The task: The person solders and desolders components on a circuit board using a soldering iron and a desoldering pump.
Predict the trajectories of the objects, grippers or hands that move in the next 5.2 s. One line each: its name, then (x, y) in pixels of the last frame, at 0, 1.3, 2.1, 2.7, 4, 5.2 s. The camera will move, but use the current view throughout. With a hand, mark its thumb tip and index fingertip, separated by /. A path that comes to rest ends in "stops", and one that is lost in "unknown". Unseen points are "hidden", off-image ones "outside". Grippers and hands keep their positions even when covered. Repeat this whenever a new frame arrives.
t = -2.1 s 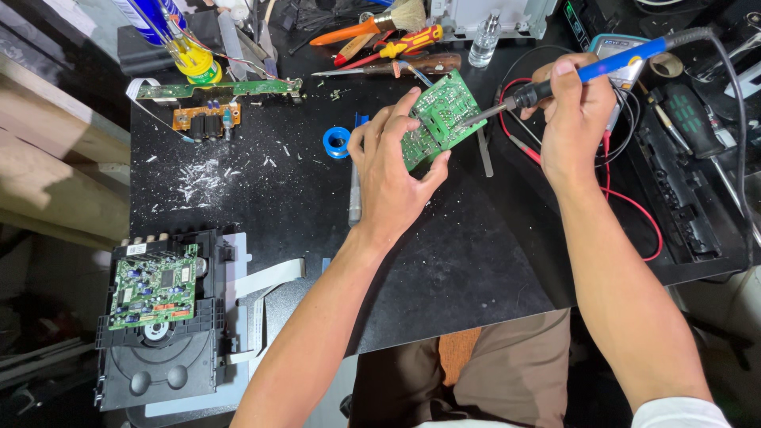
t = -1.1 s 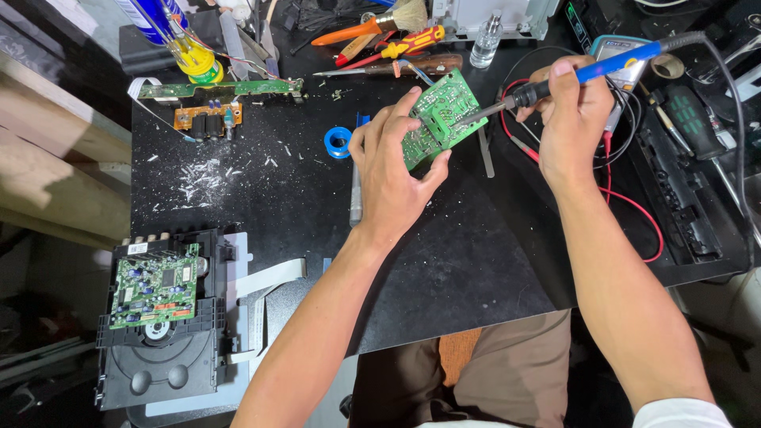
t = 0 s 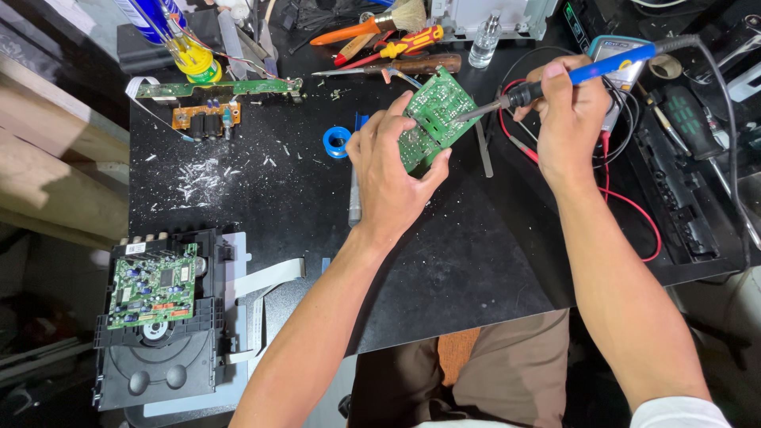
green circuit board with brown component side: (433, 119) (423, 112) stops
blue soldering iron: (561, 81) (571, 78) (559, 79) (557, 81) (583, 65) (557, 80)
left hand: (444, 156)/(411, 121) (435, 148)/(398, 117) (436, 150)/(401, 120) (436, 150)/(400, 121) (431, 147)/(389, 110) (433, 148)/(399, 122)
right hand: (557, 65)/(547, 73) (573, 60)/(560, 65) (557, 66)/(547, 71) (552, 67)/(544, 72) (592, 54)/(570, 65) (553, 67)/(543, 79)

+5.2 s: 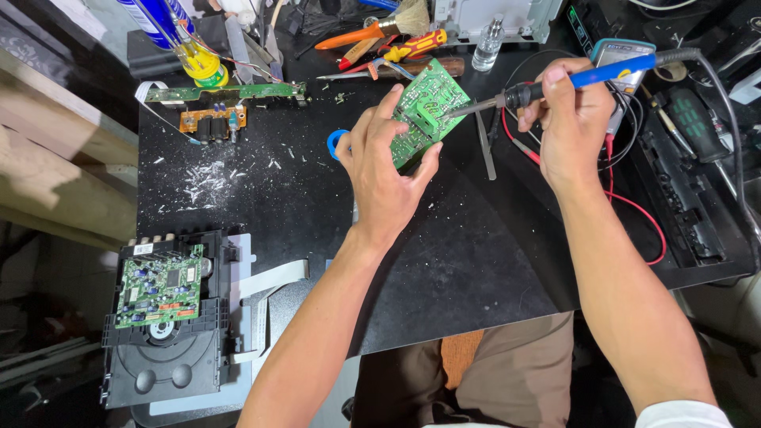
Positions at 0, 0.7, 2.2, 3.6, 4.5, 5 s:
green circuit board with brown component side: (424, 113) (429, 117) (431, 137) (432, 145) (433, 147) (431, 140)
blue soldering iron: (560, 82) (560, 83) (471, 123) (472, 129) (471, 126) (492, 117)
left hand: (437, 150)/(403, 124) (437, 151)/(407, 124) (412, 126)/(419, 123) (409, 130)/(422, 126) (410, 130)/(422, 126) (429, 138)/(411, 120)
right hand: (556, 69)/(546, 81) (554, 70)/(549, 79) (440, 144)/(452, 120) (440, 152)/(455, 115) (440, 151)/(456, 112) (455, 132)/(476, 103)

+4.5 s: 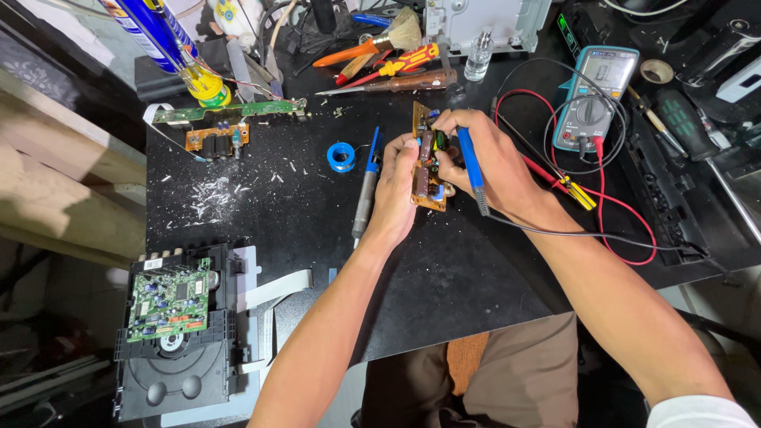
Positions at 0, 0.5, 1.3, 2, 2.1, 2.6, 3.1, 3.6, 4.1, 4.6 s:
green circuit board with brown component side: (429, 157) (428, 150) (418, 142) (417, 142) (418, 142) (415, 145) (407, 123) (384, 109) (391, 110) (393, 109)
blue soldering iron: (464, 136) (484, 127) (485, 124) (483, 125) (484, 126) (481, 130) (502, 125) (483, 124) stops
left hand: (407, 142)/(419, 137) (425, 148)/(408, 132) (405, 142)/(382, 126) (410, 143)/(380, 124) (411, 144)/(379, 125) (405, 143)/(377, 123) (384, 136)/(360, 116) (361, 131)/(337, 125) (368, 132)/(346, 123) (371, 133)/(346, 119)
right hand: (436, 161)/(448, 124) (449, 142)/(468, 114) (449, 144)/(469, 115) (447, 148)/(468, 115) (447, 148)/(468, 116) (444, 151)/(465, 119) (501, 127)/(480, 94) (480, 120)/(461, 108) (473, 126)/(461, 117) (477, 120)/(466, 114)

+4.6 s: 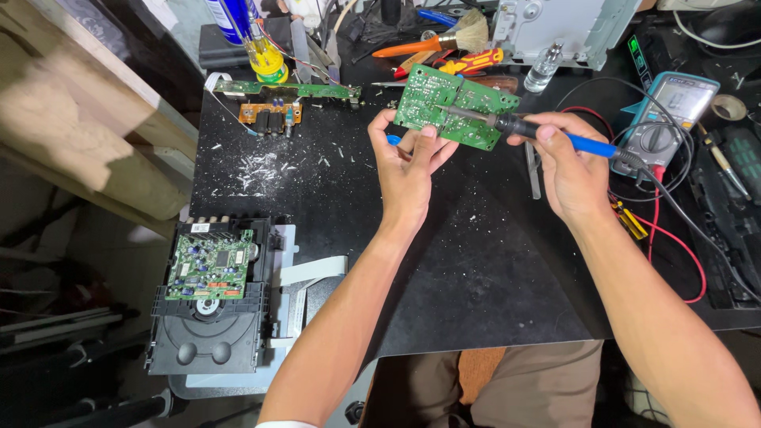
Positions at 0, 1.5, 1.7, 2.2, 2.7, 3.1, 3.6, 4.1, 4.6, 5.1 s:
blue soldering iron: (542, 133) (551, 130) (552, 131) (551, 134) (568, 122) (559, 128) (552, 132) stops
right hand: (542, 130)/(529, 123) (552, 126)/(537, 122) (553, 125)/(538, 122) (551, 130)/(539, 123) (563, 133)/(561, 110) (566, 131)/(552, 115) (552, 135)/(542, 119) stops

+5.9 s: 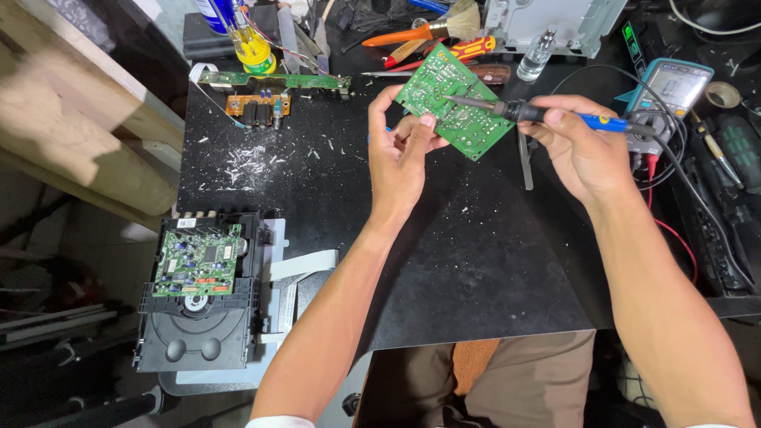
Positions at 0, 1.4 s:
right hand: (553, 114)/(541, 104) (547, 137)/(549, 111)

